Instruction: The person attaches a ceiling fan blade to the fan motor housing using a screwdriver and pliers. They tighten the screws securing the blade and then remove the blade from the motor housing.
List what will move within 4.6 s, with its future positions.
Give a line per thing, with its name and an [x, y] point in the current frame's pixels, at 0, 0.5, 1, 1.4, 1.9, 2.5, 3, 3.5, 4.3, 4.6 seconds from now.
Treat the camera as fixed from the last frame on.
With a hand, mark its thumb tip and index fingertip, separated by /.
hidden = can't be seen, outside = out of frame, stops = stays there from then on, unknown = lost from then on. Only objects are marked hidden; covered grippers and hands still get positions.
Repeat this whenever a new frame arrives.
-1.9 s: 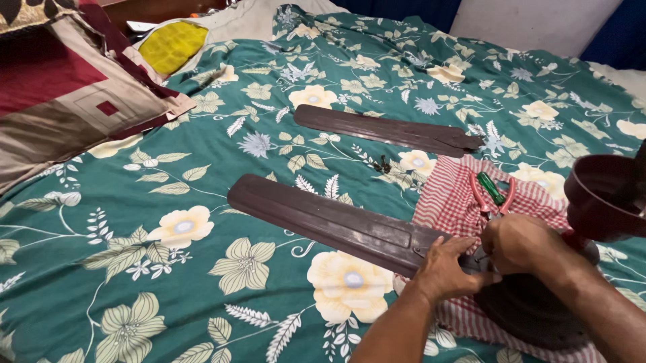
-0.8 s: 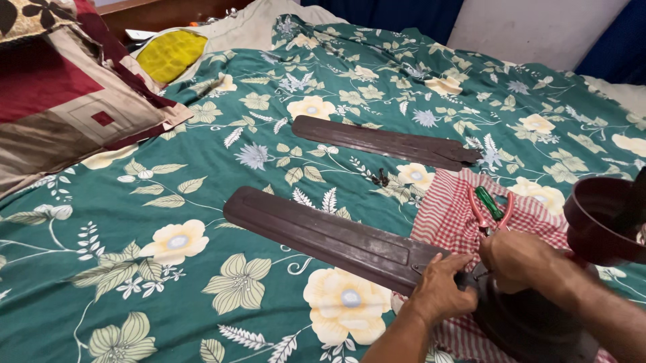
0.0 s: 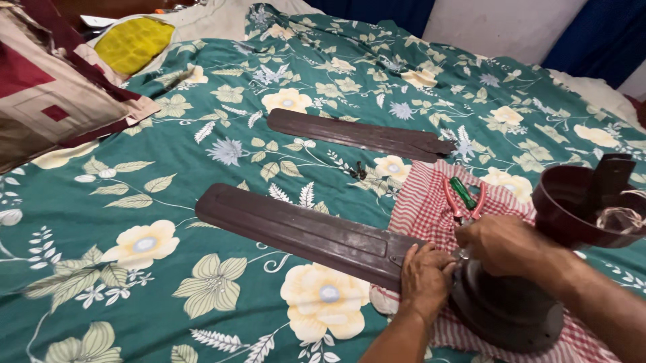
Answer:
right hand: [476, 252]/[468, 246] [469, 250]/[464, 245] [480, 254]/[478, 251] [487, 257]/[486, 253] [483, 260]/[483, 255] [489, 261]/[486, 253] [485, 261]/[484, 252] [482, 249]/[477, 251] [486, 258]/[481, 250] [481, 255]/[476, 244]

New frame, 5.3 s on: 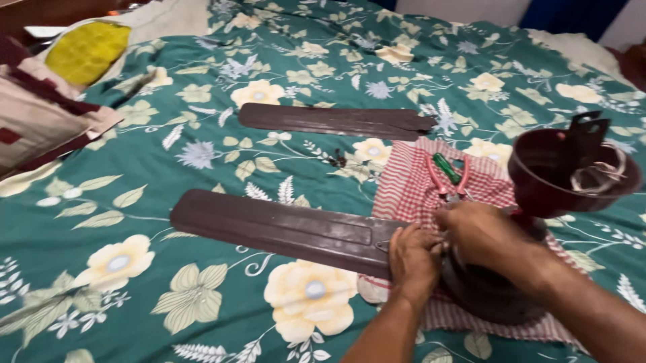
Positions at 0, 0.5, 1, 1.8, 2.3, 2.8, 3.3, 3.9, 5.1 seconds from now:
right hand: [452, 237]/[440, 223] [467, 232]/[458, 222] [462, 234]/[459, 225] [466, 242]/[465, 239] [457, 243]/[461, 234] [449, 231]/[460, 228] [465, 231]/[440, 234] [466, 235]/[452, 232] [462, 229]/[440, 217]

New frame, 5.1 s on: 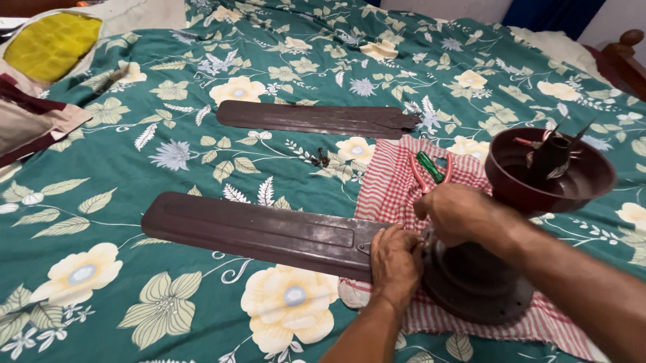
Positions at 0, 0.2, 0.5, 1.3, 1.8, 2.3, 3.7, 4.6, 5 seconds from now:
right hand: [441, 228]/[419, 216] [441, 226]/[437, 227] [440, 227]/[441, 228] [448, 231]/[448, 230] [437, 232]/[431, 235] [438, 232]/[436, 229] [438, 247]/[434, 234] [434, 239]/[436, 233] [427, 234]/[428, 228]

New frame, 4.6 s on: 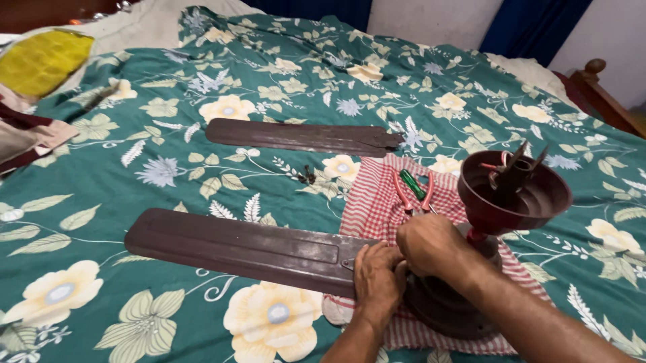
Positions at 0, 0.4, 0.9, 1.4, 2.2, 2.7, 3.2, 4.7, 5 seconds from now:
green-handled screwdriver: [413, 186] [413, 186] [413, 186] [408, 179] [397, 183] [417, 152] [433, 161] [435, 209] [434, 222]
small metal wrench: hidden hidden hidden [399, 227] [384, 189] hidden hidden [383, 196] [383, 196]
left hand: [407, 263]/[408, 255] [402, 262]/[403, 256] [403, 261]/[401, 260] [392, 240]/[394, 245] [379, 204]/[380, 203] [390, 173]/[381, 163] [397, 157]/[389, 153] [415, 256]/[413, 236] [418, 262]/[417, 245]
right hand: [414, 256]/[416, 250] [408, 251]/[409, 245] [395, 189]/[400, 192] [406, 186]/[414, 188] [395, 192]/[411, 191] [408, 158]/[421, 157] [420, 160]/[433, 162] [428, 206]/[442, 196] [430, 224]/[435, 195]

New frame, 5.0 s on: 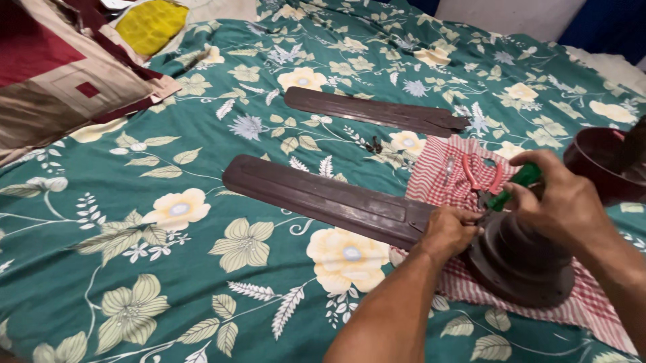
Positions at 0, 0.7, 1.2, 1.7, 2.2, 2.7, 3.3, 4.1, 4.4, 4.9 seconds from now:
green-handled screwdriver: [514, 188] [504, 190] [501, 189] [502, 186] [490, 200] [494, 198] [493, 205] [494, 198] [503, 185] [508, 179]
left hand: [481, 232]/[481, 216] [475, 223]/[475, 213] [473, 223]/[478, 213] [463, 224]/[477, 214] [471, 227]/[475, 219] [473, 224]/[474, 218] [479, 226]/[476, 220] [475, 222]/[478, 217] [473, 224]/[478, 220] [463, 224]/[471, 220]
right hand: [509, 189]/[517, 163] [503, 183]/[505, 166] [491, 179]/[518, 180] [493, 172]/[519, 182] [487, 186]/[504, 191] [494, 181]/[508, 186] [493, 187]/[510, 193] [511, 143]/[507, 182] [497, 150]/[494, 180] [503, 144]/[495, 170]

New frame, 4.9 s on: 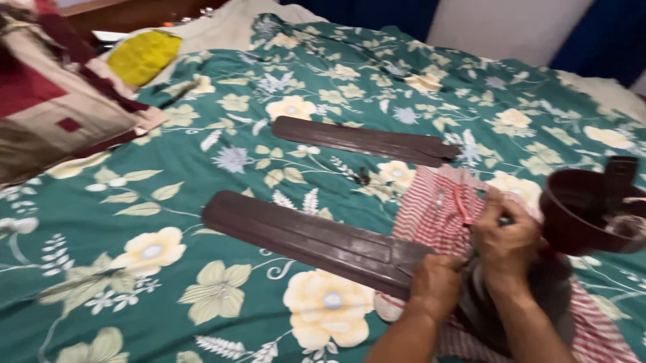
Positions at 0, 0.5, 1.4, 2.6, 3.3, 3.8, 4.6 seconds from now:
green-handled screwdriver: [502, 224] [487, 233] [479, 233] [485, 238] [489, 238] [486, 242] [514, 232]
left hand: [458, 267]/[466, 262] [464, 264]/[468, 258] [466, 265]/[467, 262] [468, 265]/[468, 257] [470, 269]/[467, 262] stops
right hand: [494, 186]/[487, 213] [480, 194]/[473, 222] [473, 192]/[485, 229] [501, 188]/[483, 205] [499, 187]/[479, 211] [498, 189]/[479, 210] [518, 193]/[498, 212]

